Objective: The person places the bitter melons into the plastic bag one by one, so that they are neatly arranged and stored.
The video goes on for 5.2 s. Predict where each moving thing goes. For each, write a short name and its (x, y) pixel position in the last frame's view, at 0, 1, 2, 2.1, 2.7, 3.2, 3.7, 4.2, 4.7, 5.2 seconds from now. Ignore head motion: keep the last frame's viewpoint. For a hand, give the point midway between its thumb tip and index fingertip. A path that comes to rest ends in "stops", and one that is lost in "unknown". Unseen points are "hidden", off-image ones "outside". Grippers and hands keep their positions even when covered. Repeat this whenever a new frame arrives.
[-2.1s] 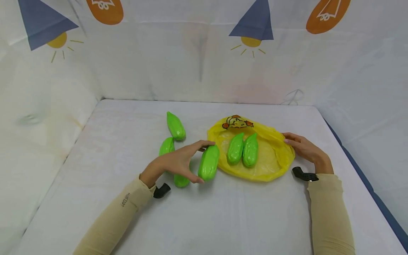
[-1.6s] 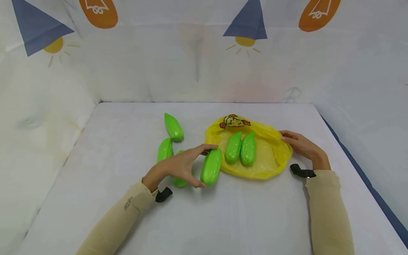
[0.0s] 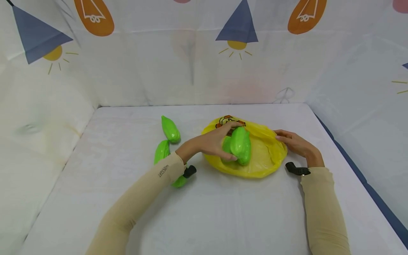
green bitter melon: (240, 143) (252, 144) (257, 145) (257, 146) (257, 154) stops
left hand: (241, 141) (257, 143) (260, 146) (260, 146) (260, 155) (258, 155) (258, 155) (254, 153) (244, 149) (227, 148)

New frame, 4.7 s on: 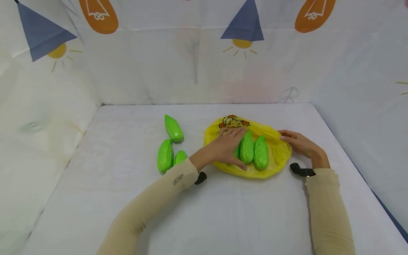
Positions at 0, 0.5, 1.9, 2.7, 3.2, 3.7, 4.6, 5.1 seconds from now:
green bitter melon: (180, 158) (180, 158) (178, 169) (181, 169) (182, 164) (182, 159) (191, 164) (204, 161)
left hand: (249, 150) (231, 148) (186, 173) (190, 170) (191, 163) (189, 158) (198, 161) (208, 157)

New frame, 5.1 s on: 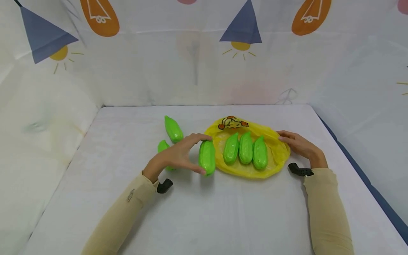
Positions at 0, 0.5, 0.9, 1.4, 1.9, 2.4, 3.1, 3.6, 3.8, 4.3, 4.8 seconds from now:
green bitter melon: (207, 158) (212, 152) (215, 147) (217, 141) (221, 139) (225, 139) (227, 139) (221, 143) stops
left hand: (209, 156) (215, 151) (218, 146) (220, 139) (223, 136) (228, 136) (230, 136) (224, 140) (224, 140) (223, 141) (210, 145)

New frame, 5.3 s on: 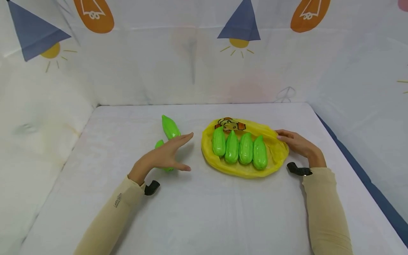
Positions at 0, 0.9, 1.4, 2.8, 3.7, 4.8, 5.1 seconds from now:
green bitter melon: (164, 156) (163, 155) (160, 155) (159, 154) (170, 152) (193, 147) (201, 146)
left hand: (191, 152) (163, 153) (162, 154) (160, 152) (171, 152) (193, 147) (201, 146)

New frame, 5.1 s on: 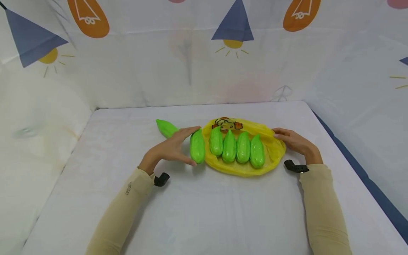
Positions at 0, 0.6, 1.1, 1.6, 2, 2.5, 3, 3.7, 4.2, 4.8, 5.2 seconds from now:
green bitter melon: (198, 146) (218, 141) (226, 141) stops
green bitter melon: (168, 130) (168, 130) (168, 130) (168, 130) (168, 130) (168, 130) (168, 130) (168, 130) (167, 129) (155, 135) (153, 137)
left hand: (198, 146) (219, 139) (228, 138) (227, 139) (223, 138) (208, 137) (193, 135) (176, 127) (172, 133) (160, 132) (154, 135)

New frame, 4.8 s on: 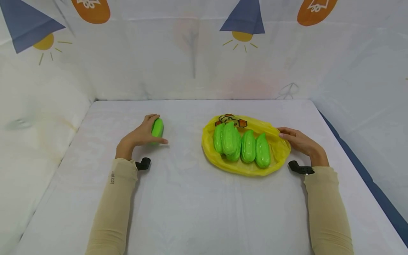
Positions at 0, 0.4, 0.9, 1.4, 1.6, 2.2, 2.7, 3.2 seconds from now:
green bitter melon: (157, 130) (155, 133) (153, 136) (150, 137) (151, 136) (173, 132) (186, 134) (211, 133)
left hand: (162, 128) (156, 131) (154, 134) (151, 136) (151, 134) (173, 131) (188, 133) (215, 131)

